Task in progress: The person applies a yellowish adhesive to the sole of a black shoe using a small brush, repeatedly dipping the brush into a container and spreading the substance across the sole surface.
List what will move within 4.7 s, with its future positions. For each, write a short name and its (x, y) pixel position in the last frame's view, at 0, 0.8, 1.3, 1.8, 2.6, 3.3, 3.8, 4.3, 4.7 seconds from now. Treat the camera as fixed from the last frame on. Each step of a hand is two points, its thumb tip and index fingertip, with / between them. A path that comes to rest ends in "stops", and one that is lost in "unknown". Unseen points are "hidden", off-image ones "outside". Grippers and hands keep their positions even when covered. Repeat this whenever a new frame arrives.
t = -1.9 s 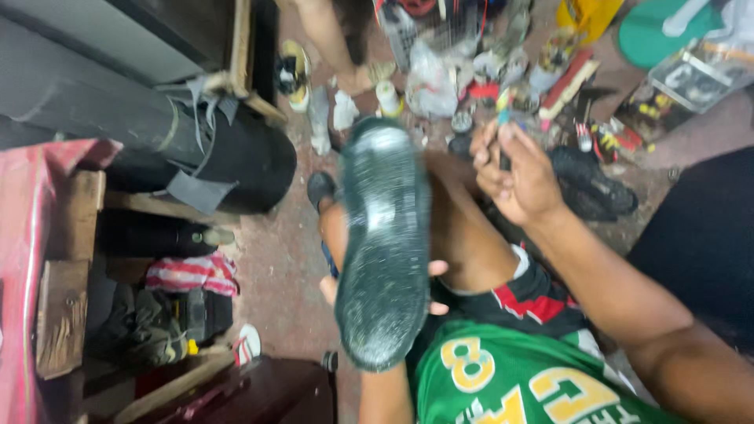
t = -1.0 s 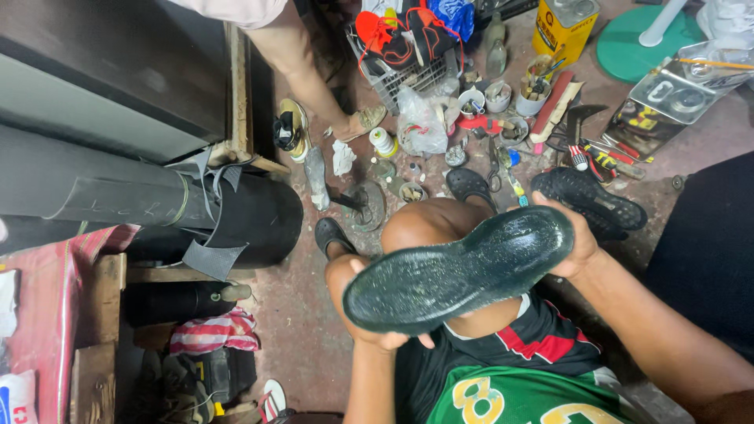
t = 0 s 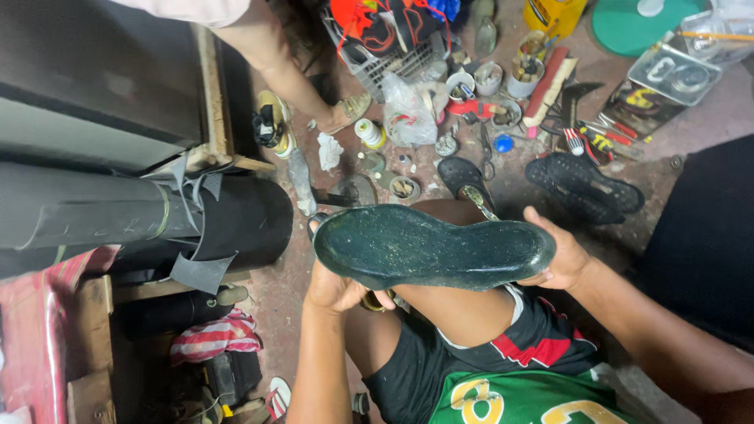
glossy black shoe sole: (434, 250) (495, 169) (572, 150) (567, 157) (556, 101) (584, 57) hidden hidden hidden
teal-handled toothbrush: (483, 208) (561, 179) (610, 167) (604, 168) hidden hidden hidden hidden (571, 113)
open jar of yellowish adhesive: (375, 300) (375, 300) (375, 300) (377, 298) (387, 269) (387, 266) (390, 272) (390, 270) (382, 250)
left hand: (310, 228)/(381, 227) (304, 231)/(332, 202) (397, 339)/(358, 280) (386, 316)/(363, 277) (400, 291)/(368, 254) (401, 290)/(368, 252) (402, 295)/(371, 258) (402, 293)/(372, 256) (400, 271)/(364, 236)
right hand: (532, 209)/(501, 242) (586, 207)/(548, 214) (601, 172)/(585, 184) (600, 177)/(582, 189) (594, 94)/(569, 112) (616, 32)/(589, 55) unknown

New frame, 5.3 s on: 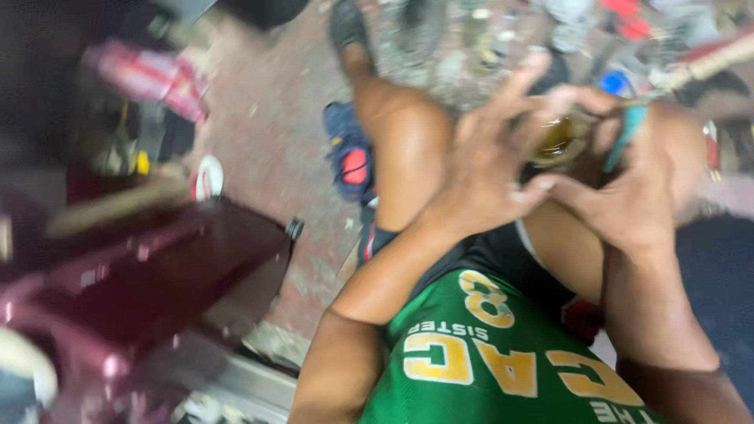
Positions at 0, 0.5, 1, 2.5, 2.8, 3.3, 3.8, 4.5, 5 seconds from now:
teal-handled toothbrush: (631, 120) (490, 159) (507, 135) (563, 149) (569, 148) (551, 155) (560, 158) (560, 159) (565, 152)
open jar of yellowish adhesive: (558, 135) (447, 183) (470, 163) (492, 163) (497, 163) (477, 175) (493, 166) (487, 172) (498, 157)
navy sneaker with yellow swoosh: (349, 151) (349, 151) (349, 151) (349, 151) (316, 210) (285, 238) (314, 242) stops
navy sneaker with yellow swoosh: hidden hidden hidden hidden hidden (332, 197) (334, 194) (272, 236) (258, 281)
left hand: (554, 185)/(558, 95) (421, 221)/(374, 164) (349, 212)/(291, 181) (298, 223)/(270, 220) (332, 223)/(325, 219) (300, 263)/(306, 256) (352, 237)/(344, 226) (302, 271)/(296, 266) (331, 222)/(322, 223)
right hand: (544, 185)/(586, 131) (449, 209)/(461, 150) (463, 199)/(483, 136) (498, 183)/(530, 144) (505, 180)/(551, 149) (497, 193)/(539, 167) (505, 190)/(534, 155) (502, 191)/(543, 168) (508, 179)/(532, 143)

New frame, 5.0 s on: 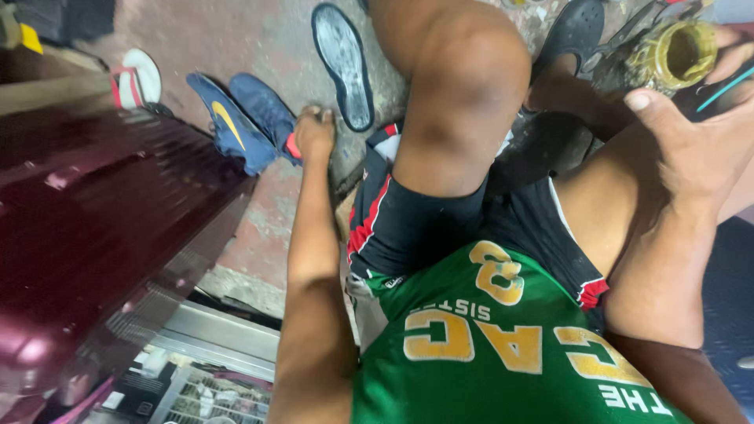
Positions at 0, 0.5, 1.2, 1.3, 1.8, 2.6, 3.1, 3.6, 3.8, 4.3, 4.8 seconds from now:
black shoe sole with whitish inner surface: (343, 66) (333, 76) (293, 38) (276, 19) outside outside outside outside outside outside outside
teal-handled toothbrush: (728, 86) (725, 23) outside outside outside (588, 42) (587, 49) outside outside outside (719, 105)
open jar of yellowish adhesive: (672, 59) (633, 34) outside outside (708, 13) (553, 78) (545, 85) (524, 81) stops
left hand: (328, 112)/(314, 110) (343, 114)/(338, 120) (325, 112)/(293, 30) (324, 120)/(283, 22) (246, 116)/(274, 7) (259, 82)/outside (274, 80)/outside (216, 47)/outside (256, 47)/outside (247, 65)/outside (261, 80)/outside
right hand: (631, 102)/(679, 66) (586, 81)/(679, 15) (708, 34)/outside (690, 53)/outside (657, 100)/outside (541, 116)/(614, 24) (537, 128)/(610, 28) outside outside outside (582, 141)/(594, 133)

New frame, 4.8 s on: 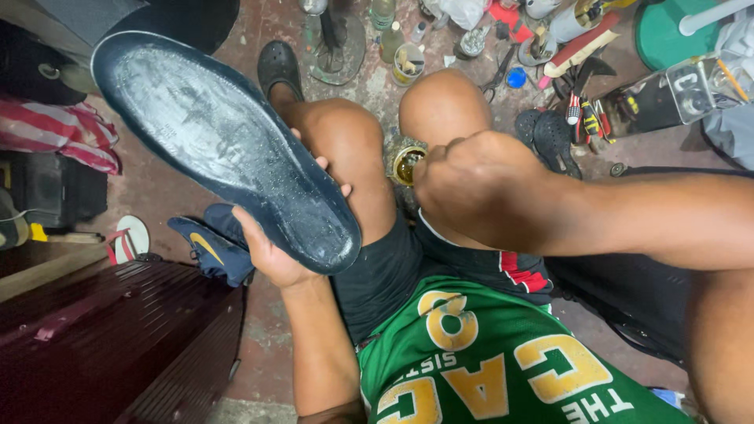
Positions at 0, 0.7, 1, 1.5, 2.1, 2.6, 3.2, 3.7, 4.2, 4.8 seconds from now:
black shoe sole with whitish inner surface: (226, 151) (220, 153) (235, 138) (241, 112) (231, 119) (233, 123) (221, 126) (190, 123) (216, 131) (194, 131)
teal-handled toothbrush: (495, 162) (464, 165) (557, 139) (337, 185) (337, 196) (321, 202) (340, 224) (340, 233) (332, 239) (334, 211)
left hand: (231, 211)/(273, 146) (219, 208)/(260, 149) (224, 184)/(261, 129) (241, 175)/(292, 116) (229, 174)/(267, 113) (229, 176)/(270, 116) (213, 175)/(254, 121) (182, 172)/(223, 112) (191, 167)/(230, 107) (190, 186)/(227, 123)
right hand: (440, 197)/(448, 190) (500, 160)/(480, 157) (588, 148)/(553, 133) (381, 215)/(357, 181) (383, 224)/(355, 192) (363, 226)/(332, 195) (375, 237)/(343, 212) (384, 244)/(344, 222) (373, 249)/(339, 229) (377, 231)/(342, 208)

